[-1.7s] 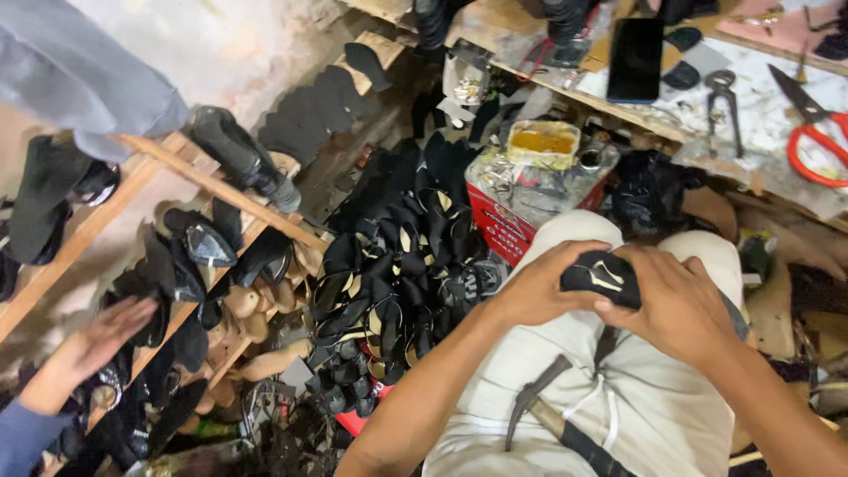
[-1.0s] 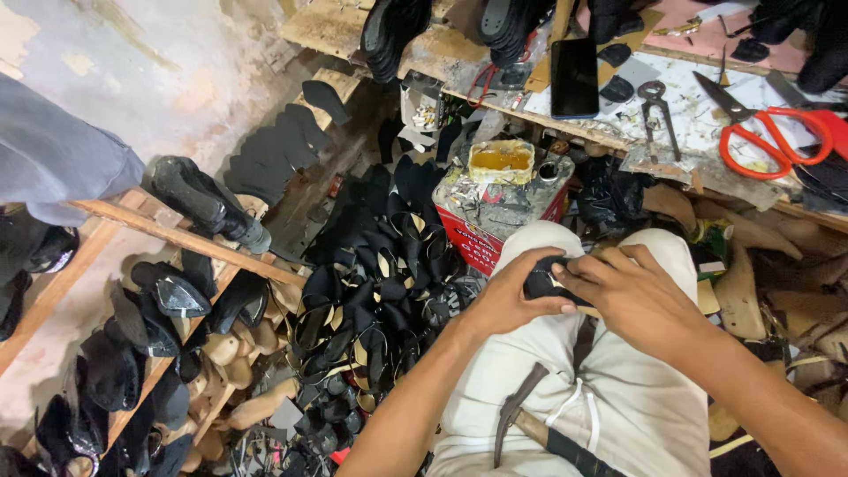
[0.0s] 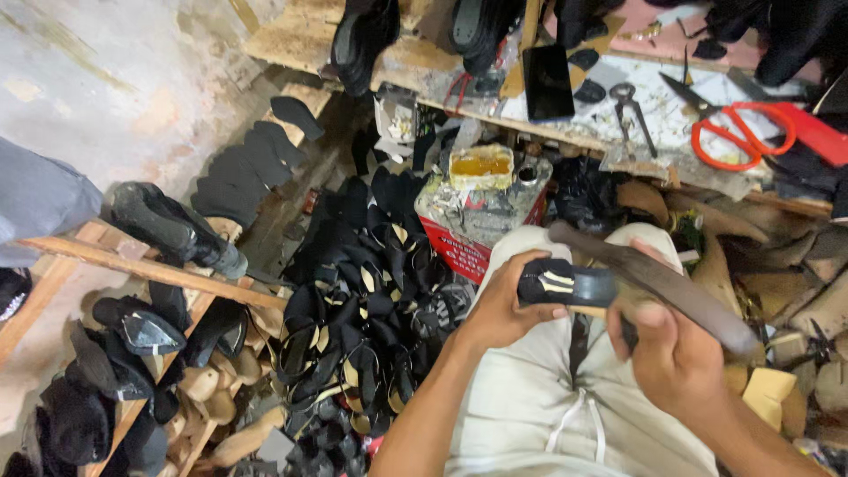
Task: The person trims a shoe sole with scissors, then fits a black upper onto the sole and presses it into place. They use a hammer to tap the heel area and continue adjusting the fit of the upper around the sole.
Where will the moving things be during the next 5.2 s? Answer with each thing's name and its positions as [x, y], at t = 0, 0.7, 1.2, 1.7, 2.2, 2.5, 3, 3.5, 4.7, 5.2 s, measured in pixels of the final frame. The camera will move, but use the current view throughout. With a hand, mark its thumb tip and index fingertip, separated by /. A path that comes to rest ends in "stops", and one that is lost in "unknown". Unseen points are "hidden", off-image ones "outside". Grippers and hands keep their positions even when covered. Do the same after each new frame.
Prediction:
wooden shoe last with black sole and heel strap: [599, 289] [613, 290] [617, 286] [624, 293] [619, 299] [636, 299] [579, 292] [555, 352] [587, 278] [594, 267]
cobbler's hammer with black grip: [643, 311] [635, 302] [606, 291] [651, 320] [639, 305] [568, 434] [550, 417] stops
left hand: [564, 319]/[544, 256] [579, 311]/[558, 249] [572, 310]/[553, 252] [577, 318]/[556, 257] [586, 326]/[562, 261] [607, 329]/[634, 263] [533, 280]/[601, 292] [537, 329]/[560, 322] [559, 296]/[537, 242] [556, 281]/[544, 234]
right hand: [641, 295]/[625, 246] [640, 303]/[621, 296] [600, 299]/[601, 303] [645, 334]/[633, 310] [637, 320]/[634, 331] [556, 452]/[544, 417] [649, 343]/[639, 316] [572, 289]/[556, 273] [599, 309]/[552, 269] [569, 293]/[553, 257]

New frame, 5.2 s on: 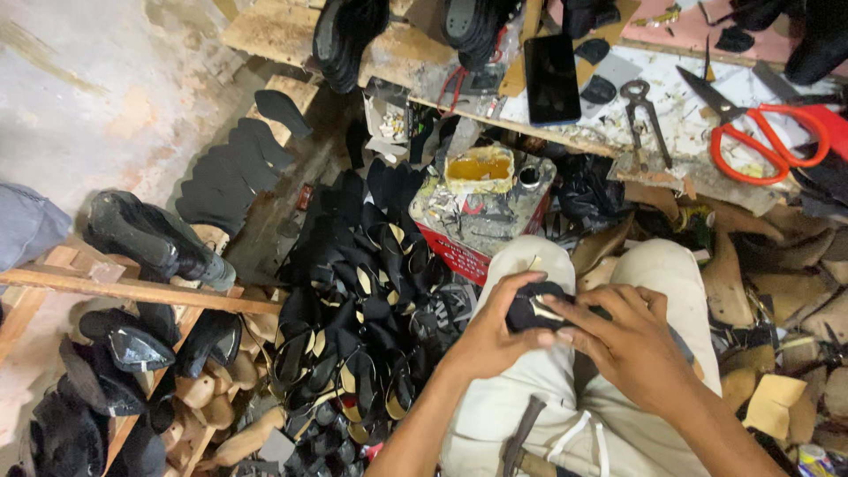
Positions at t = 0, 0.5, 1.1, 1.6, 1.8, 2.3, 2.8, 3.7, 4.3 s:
wooden shoe last with black sole and heel strap: [596, 318] [602, 314] [608, 306] [617, 321] [614, 324] [621, 320] [623, 325] [631, 319] [657, 350]
metal pincers: [643, 119] [643, 119] [643, 119] [643, 119] [643, 119] [643, 119] [643, 119] [654, 114] [629, 354]
left hand: [552, 333]/[540, 275] [561, 340]/[544, 273] [542, 304]/[541, 270] [544, 319]/[545, 286] [544, 326]/[543, 291] [556, 314]/[558, 286] [556, 322]/[557, 294] [565, 313]/[564, 274] [612, 380]/[597, 303]
right hand: [567, 344]/[549, 304] [571, 332]/[568, 312] [596, 362]/[568, 313] [590, 365]/[568, 328] [589, 363]/[566, 329] [611, 365]/[570, 317] [604, 359]/[570, 333] [662, 114]/[681, 99] [658, 389]/[655, 373]

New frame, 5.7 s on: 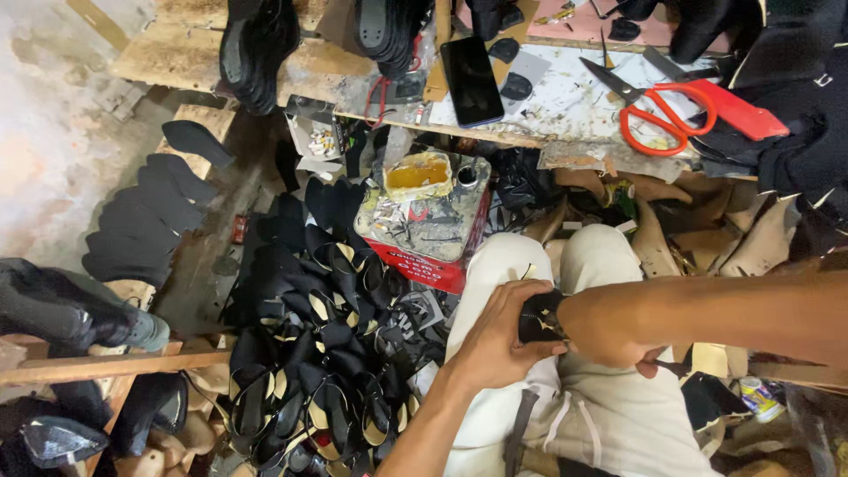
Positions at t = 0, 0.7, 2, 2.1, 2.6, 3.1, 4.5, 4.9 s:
wooden shoe last with black sole and heel strap: [546, 318] [565, 287] [549, 314] [548, 314] [558, 307] [601, 318] [541, 365] [544, 348]
metal pincers: [560, 319] [558, 311] [565, 316] [563, 315] [568, 308] [643, 223] [605, 103] [605, 103]
left hand: [562, 354]/[544, 287] [527, 317]/[499, 261] [560, 346]/[541, 282] [562, 349]/[542, 284] [542, 335]/[521, 281] [558, 326]/[546, 284] [521, 363]/[521, 338] [539, 359]/[483, 308]
right hand: [625, 363]/[615, 356] [550, 331]/[562, 316] [601, 330]/[598, 311] [612, 340]/[612, 327] [574, 333]/[588, 316] [643, 238]/[655, 223] [538, 321]/[527, 292] [556, 311]/[548, 276]

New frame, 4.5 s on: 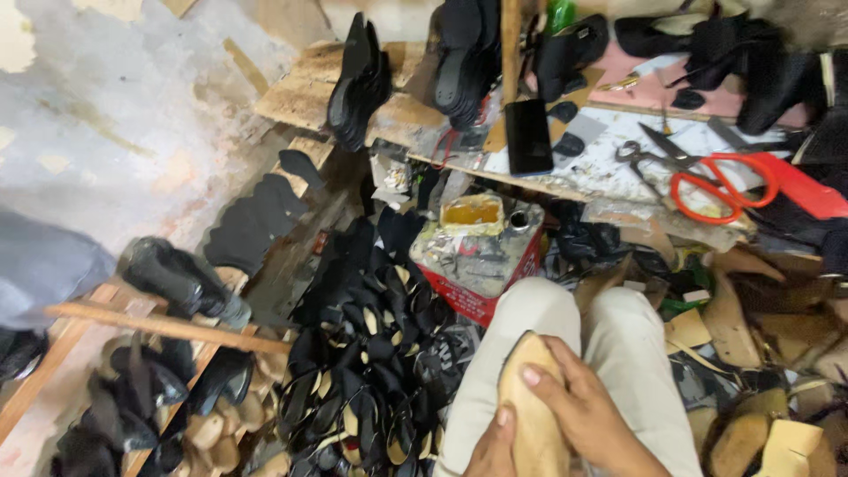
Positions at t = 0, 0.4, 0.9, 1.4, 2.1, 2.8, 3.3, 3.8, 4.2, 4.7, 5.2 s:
wooden shoe last with black sole and heel strap: [535, 417] [534, 398] [517, 376] [535, 371] [595, 384] [533, 433] [520, 443] outside outside outside outside
black fabric shoe upper: outside outside outside outside [682, 316] [532, 373] [515, 389] [456, 441] [458, 447] [459, 450] outside
left hand: [518, 413]/[529, 390] [529, 409]/[489, 349] [526, 357]/[487, 314] [528, 343]/[494, 303] [562, 351]/[536, 291] [484, 401]/[491, 399] [478, 405]/[483, 390] [472, 473]/[483, 456] outside/[490, 470] outside/[491, 475] [490, 470]/[502, 472]
right hand: [528, 369]/[528, 341] [544, 361]/[547, 328] outside outside [752, 321]/[731, 343] [588, 450]/[583, 429] [563, 439]/[566, 435] outside/[517, 474] outside outside outside/[534, 469]

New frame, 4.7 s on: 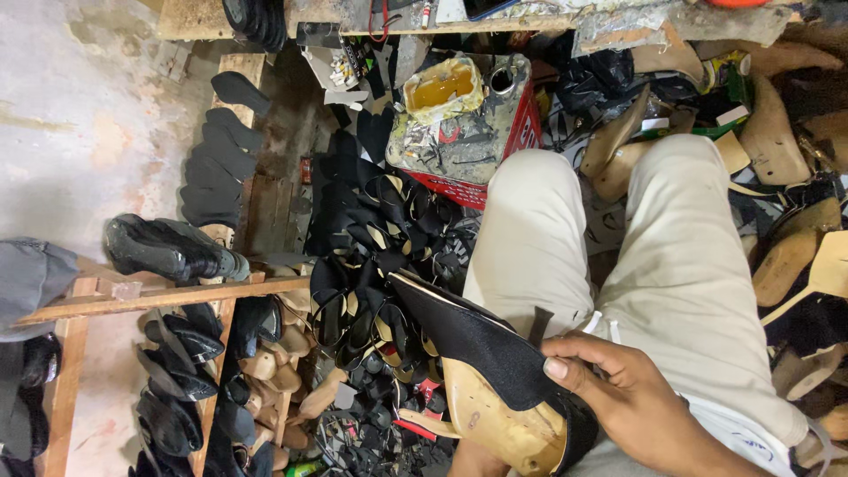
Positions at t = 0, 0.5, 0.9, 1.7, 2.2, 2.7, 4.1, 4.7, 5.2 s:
wooden shoe last with black sole and heel strap: [493, 404] [484, 392] [515, 354] [615, 209] [587, 201] [576, 197] [588, 195] [588, 200] [589, 204]
black fabric shoe upper: [477, 339] [497, 416] [492, 287] [675, 211] [667, 187] [659, 176] [693, 171] [686, 167] [681, 166]
left hand: [489, 373]/[503, 365] [498, 362]/[512, 360] [470, 314]/[483, 317] [614, 243]/[594, 208] [583, 241]/[551, 176] [575, 232]/[549, 171] [598, 230]/[564, 156] [604, 232]/[577, 163] [608, 233]/[579, 165]
right hand: [552, 369]/[542, 361] [553, 420]/[544, 354] [574, 398]/[568, 333] [632, 327]/[622, 311] [594, 227]/[594, 211] [575, 216]/[584, 189] [595, 160]/[587, 152] [609, 185]/[592, 172] [610, 195]/[591, 180]

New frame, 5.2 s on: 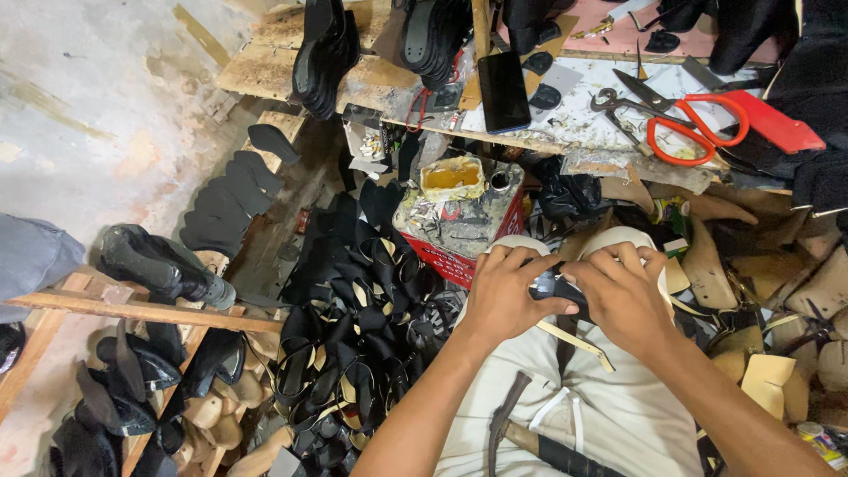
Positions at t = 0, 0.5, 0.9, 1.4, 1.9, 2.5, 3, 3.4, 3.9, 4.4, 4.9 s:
wooden shoe last with black sole and heel strap: [563, 289] [565, 286] [583, 297] [566, 293] [568, 289] [588, 289] [556, 376] [497, 390] [520, 401] [516, 330] [466, 284]
cobbler's hammer with black grip: [542, 447] [542, 447] [542, 462] [618, 332] [606, 336] [561, 421] hidden hidden hidden [502, 383] [502, 383]
black fabric shoe upper: [629, 272] [626, 276] [629, 296] [621, 286] [627, 288] [629, 291] [569, 309] [496, 339] [519, 352] [522, 299] [458, 272]
left hand: [576, 313]/[558, 258] [568, 310]/[565, 261] [577, 320]/[559, 264] [567, 323]/[520, 245] [566, 321]/[531, 246] [575, 332]/[580, 255] [563, 369]/[551, 313] [484, 331]/[474, 290] [497, 317]/[497, 307] [496, 282]/[459, 238] [468, 270]/[461, 254]
right hand: [578, 285]/[565, 271] [592, 313]/[573, 286] [522, 470]/[517, 444] [600, 311]/[598, 290] [588, 340]/[596, 309] [564, 443]/[552, 392] [631, 327]/[650, 271] [504, 319]/[498, 291] [531, 318]/[531, 311] [527, 313]/[542, 287] [482, 289]/[470, 258]

